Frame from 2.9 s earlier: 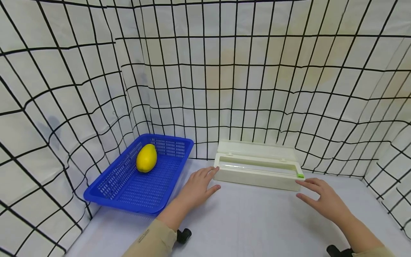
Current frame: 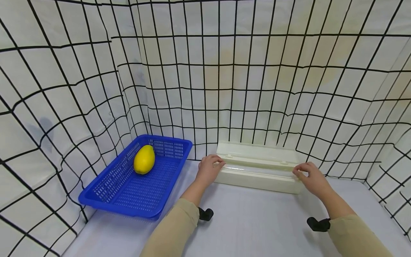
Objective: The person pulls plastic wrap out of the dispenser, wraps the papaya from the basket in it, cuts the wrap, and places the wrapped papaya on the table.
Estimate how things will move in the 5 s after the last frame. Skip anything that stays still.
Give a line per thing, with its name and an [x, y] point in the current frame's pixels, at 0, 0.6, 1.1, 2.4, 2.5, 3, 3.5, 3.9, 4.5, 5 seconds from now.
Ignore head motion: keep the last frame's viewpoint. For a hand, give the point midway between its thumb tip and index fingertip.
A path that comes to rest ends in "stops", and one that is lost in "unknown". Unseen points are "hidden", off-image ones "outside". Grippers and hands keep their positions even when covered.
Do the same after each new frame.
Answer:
clear plastic wrap sheet: [258, 169] [258, 167] [259, 166] [260, 164] [261, 164] [261, 161] [262, 158] [263, 157] stops
left hand: [217, 162] [216, 159] [216, 156] [214, 155] [214, 154] [214, 150] [214, 144] [215, 139] [215, 135] [214, 133]
right hand: [284, 170] [286, 167] [289, 163] [294, 159] [295, 159] [297, 155] [301, 150] [305, 146] [310, 142] [314, 140]

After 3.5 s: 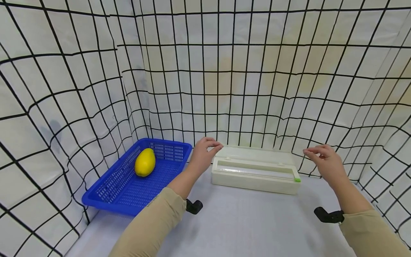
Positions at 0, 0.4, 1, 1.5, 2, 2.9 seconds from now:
clear plastic wrap sheet: [259, 159] [261, 157] [262, 156] [262, 155] [263, 154] [267, 173]
left hand: [214, 146] [215, 141] [215, 137] [214, 135] [212, 136] [208, 168]
right hand: [296, 151] [300, 148] [304, 143] [308, 141] [313, 144] [326, 176]

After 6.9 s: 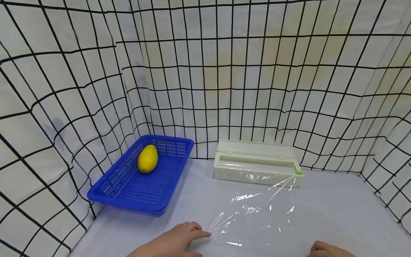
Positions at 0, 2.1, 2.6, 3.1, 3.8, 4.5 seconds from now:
left hand: [200, 246] [195, 256] [185, 213] [163, 172] [145, 145] [140, 150]

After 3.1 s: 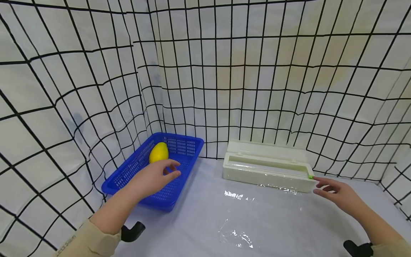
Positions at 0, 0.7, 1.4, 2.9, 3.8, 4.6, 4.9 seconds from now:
yellow papaya: [159, 153] [159, 153] [160, 155] [162, 160] [171, 148] [210, 150] [230, 163]
left hand: [174, 169] [157, 142] [152, 147] [157, 156] [165, 143] [200, 149] [220, 162]
right hand: [304, 184] [299, 173] [301, 176] stops

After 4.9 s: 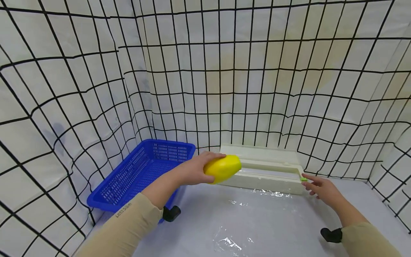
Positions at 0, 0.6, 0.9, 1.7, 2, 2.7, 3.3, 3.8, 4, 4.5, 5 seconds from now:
yellow papaya: [222, 168] [252, 194] [261, 201] [260, 201] [261, 200] [259, 199] stops
left hand: [212, 168] [241, 192] [249, 198] [250, 198] [249, 196] [246, 192] [228, 209] [207, 243] [206, 246] [206, 246] [206, 242]
right hand: [293, 179] [293, 178] [293, 178] [293, 179] [293, 178] [297, 177] [290, 199] [296, 250] outside outside outside

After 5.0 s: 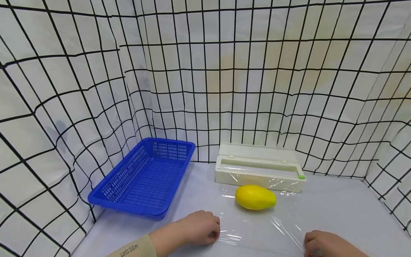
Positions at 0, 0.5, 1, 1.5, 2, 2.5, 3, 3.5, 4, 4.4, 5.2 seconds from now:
clear plastic wrap sheet: [259, 214] [259, 212] [260, 207] [260, 199] [260, 194] [259, 191] [258, 192] [258, 195] stops
left hand: [205, 238] [205, 229] [206, 215] [209, 199] [213, 188] [213, 182] [214, 182] [215, 190] [216, 191] [215, 188] [240, 192]
right hand: outside [299, 253] [300, 231] [297, 208] [294, 194] [290, 186] [287, 186] [286, 196] [283, 198] [286, 196] [263, 193]

